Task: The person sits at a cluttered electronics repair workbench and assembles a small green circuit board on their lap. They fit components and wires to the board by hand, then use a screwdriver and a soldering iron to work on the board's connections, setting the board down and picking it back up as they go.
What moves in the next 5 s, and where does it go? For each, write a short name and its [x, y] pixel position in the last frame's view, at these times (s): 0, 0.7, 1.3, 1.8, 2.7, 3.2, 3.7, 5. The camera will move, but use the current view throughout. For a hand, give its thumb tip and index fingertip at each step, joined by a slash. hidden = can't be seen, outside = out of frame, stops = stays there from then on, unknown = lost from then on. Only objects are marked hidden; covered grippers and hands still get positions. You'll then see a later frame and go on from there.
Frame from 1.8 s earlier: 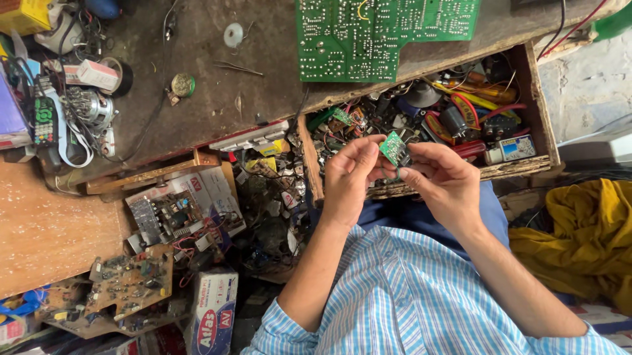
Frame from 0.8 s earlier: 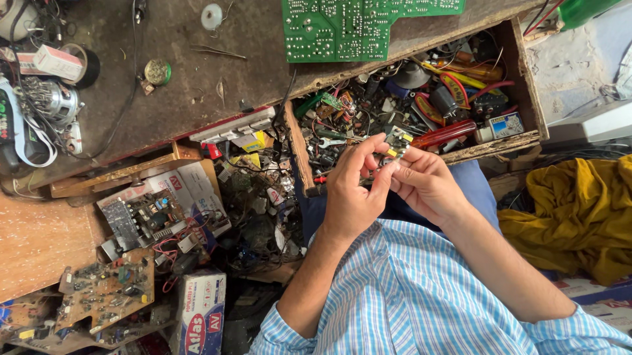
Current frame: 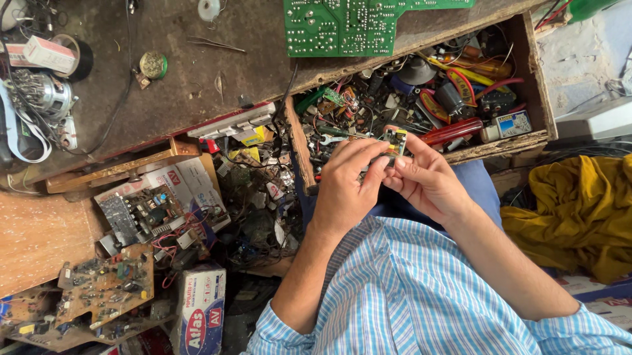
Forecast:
small green circuit board with wires: [395, 142] [421, 130] [446, 50] outside outside [427, 16] outside [471, 1]
large green circuit board: [354, 20] [354, 20] [354, 20] outside outside stops
left hand: [383, 157]/[385, 141] [395, 140]/[397, 128] [432, 54]/[435, 36] outside outside [407, 3]/outside outside outside
right hand: [400, 159]/[388, 130] [405, 159]/[431, 112] [446, 88]/[466, 34] outside [287, 90]/[279, 25] [456, 13]/outside [489, 9]/outside [485, 15]/[495, 4]

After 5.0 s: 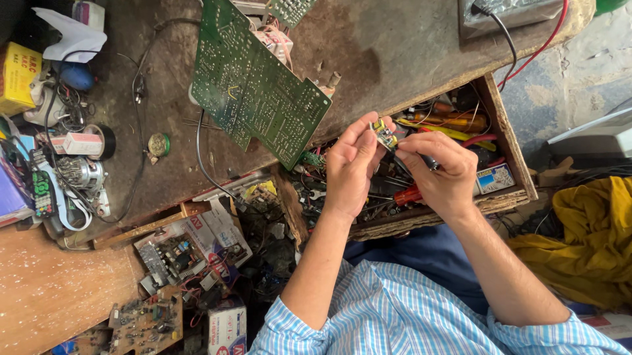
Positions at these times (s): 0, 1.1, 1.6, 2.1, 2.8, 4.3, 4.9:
small green circuit board with wires: [383, 135] [391, 173] [382, 161] [385, 163] [389, 159] [385, 178] [381, 193]
left hand: [370, 134]/[376, 115] [377, 154]/[405, 156] [364, 151]/[384, 134] [364, 155]/[384, 139] [369, 158]/[380, 138] [365, 186]/[366, 180] [364, 225]/[360, 218]
right hand: [399, 151]/[404, 144] [426, 137]/[432, 132] [393, 183]/[407, 166] [411, 169]/[406, 161] [434, 155]/[430, 146] [395, 192]/[401, 166] [389, 199]/[392, 174]

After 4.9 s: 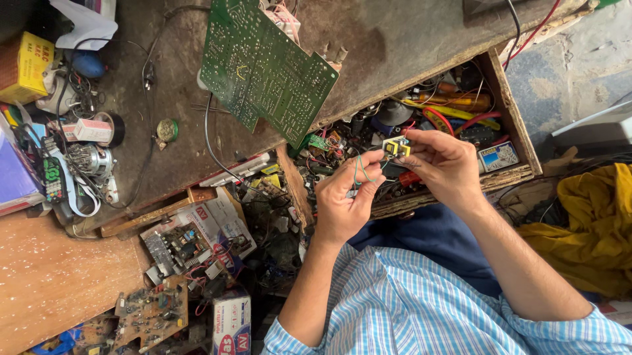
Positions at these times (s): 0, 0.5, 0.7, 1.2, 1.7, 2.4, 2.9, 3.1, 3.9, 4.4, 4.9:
small green circuit board with wires: [396, 148] [388, 147] [388, 146] [385, 166] [383, 167] [389, 168] [389, 165] [388, 159] [391, 159] [382, 152] [387, 156]
small gray metal component: hidden hidden hidden [405, 163] [405, 164] [410, 152] [404, 145] [404, 139] [405, 143] [396, 139] [399, 151]
left hand: [380, 176]/[376, 169] [369, 166]/[367, 161] [369, 165]/[366, 158] [360, 148]/[361, 147] [357, 149]/[358, 148] [393, 179]/[389, 163] [404, 175]/[393, 165] [405, 171]/[394, 160] [407, 163]/[394, 153] [389, 154]/[378, 146] [389, 159]/[380, 153]
right hand: [403, 157]/[406, 132] [405, 157]/[406, 132] [404, 158]/[405, 138] [411, 156]/[406, 164] [407, 171]/[401, 162] [414, 170]/[404, 145] [411, 163]/[404, 135] [412, 162]/[404, 131] [414, 157]/[419, 141] [406, 155]/[417, 133] [401, 161]/[412, 128]

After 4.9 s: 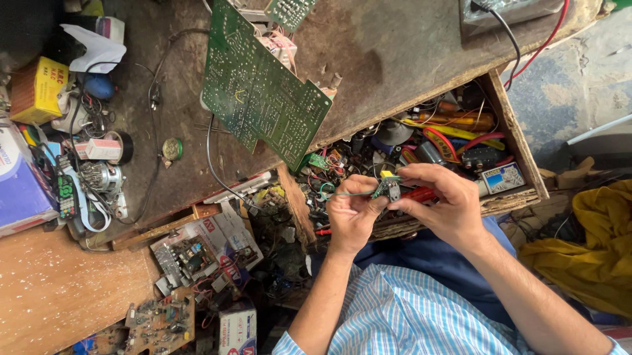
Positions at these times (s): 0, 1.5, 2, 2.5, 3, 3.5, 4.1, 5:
small green circuit board with wires: [386, 186] [406, 112] [375, 60] stops
small gray metal component: [393, 192] [481, 221] [458, 232] [400, 249] [368, 208] [368, 194] [369, 195] [370, 203]
left hand: [383, 200]/[374, 192] [401, 143]/[397, 137] [409, 214]/[406, 194] [393, 253]/[394, 239] [358, 202]/[361, 202] [357, 186]/[363, 188] [357, 186]/[370, 181] [367, 189]/[365, 186]
right hand: [396, 205]/[406, 170] [480, 225]/[462, 197] [545, 220]/[440, 207] [477, 231]/[381, 224] [382, 213]/[370, 206] [384, 200]/[372, 198] [383, 198]/[366, 201] [379, 208]/[363, 205]

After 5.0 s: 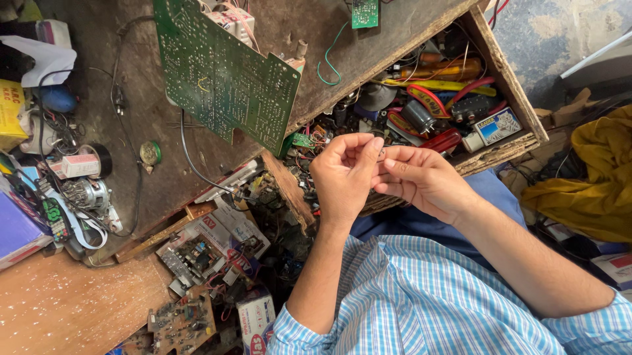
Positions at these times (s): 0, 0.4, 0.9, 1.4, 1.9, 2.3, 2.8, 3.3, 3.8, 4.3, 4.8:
small gray metal component: [381, 155] [359, 164] [293, 182] [304, 132] [356, 51] [358, 41] [360, 38] [351, 40] [352, 40] [329, 60] [356, 119]
red-handled screwdriver: [440, 141] [440, 141] [440, 141] [447, 153] [612, 94] [541, 74] [553, 58] outside outside outside [429, 138]
left hand: [377, 139]/[373, 137] [355, 165]/[354, 159] [291, 186]/[294, 176] [298, 142]/[308, 135] [353, 58]/[365, 58] [354, 49]/[368, 52] [357, 46]/[371, 49] [350, 48]/[361, 50] [351, 49]/[363, 54] [326, 74]/[337, 73] [354, 130]/[354, 123]
right hand: [391, 159]/[373, 159] [403, 168]/[392, 152] [409, 138]/[408, 126] [378, 183]/[372, 167] [525, 116]/[539, 84] [488, 104]/[469, 69] [485, 58]/[493, 44] [330, 29]/outside [320, 2]/outside [599, 14]/outside [473, 11]/outside

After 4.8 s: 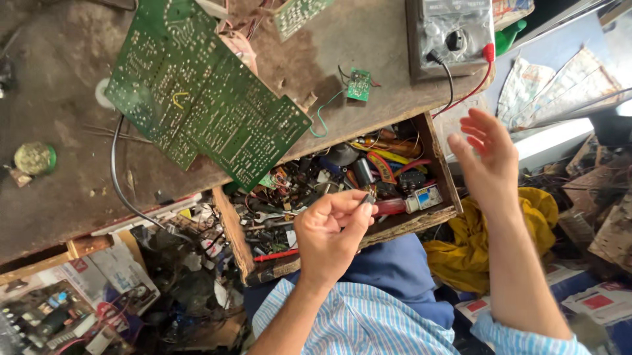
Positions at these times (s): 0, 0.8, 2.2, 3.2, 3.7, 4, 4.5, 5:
small gray metal component: [368, 198] [365, 176] hidden [416, 221] [412, 196] [409, 182] [403, 178] [403, 189]
red and black multimeter test leads: [457, 97] [482, 177] [493, 278] [565, 224] [476, 219] [471, 217] [460, 223] [459, 227]
left hand: [366, 207]/[366, 201] [363, 186]/[365, 167] [487, 353]/[499, 347] [414, 226]/[421, 209] [404, 178]/[400, 169] [400, 176]/[401, 160] [406, 186]/[399, 168] [410, 199]/[402, 176]
right hand: [452, 135]/[468, 107] [468, 227]/[471, 229] [491, 220]/[449, 199] [544, 186]/[530, 177] [461, 231]/[454, 222] [454, 229]/[452, 218] [444, 234]/[443, 227] [442, 236]/[441, 231]

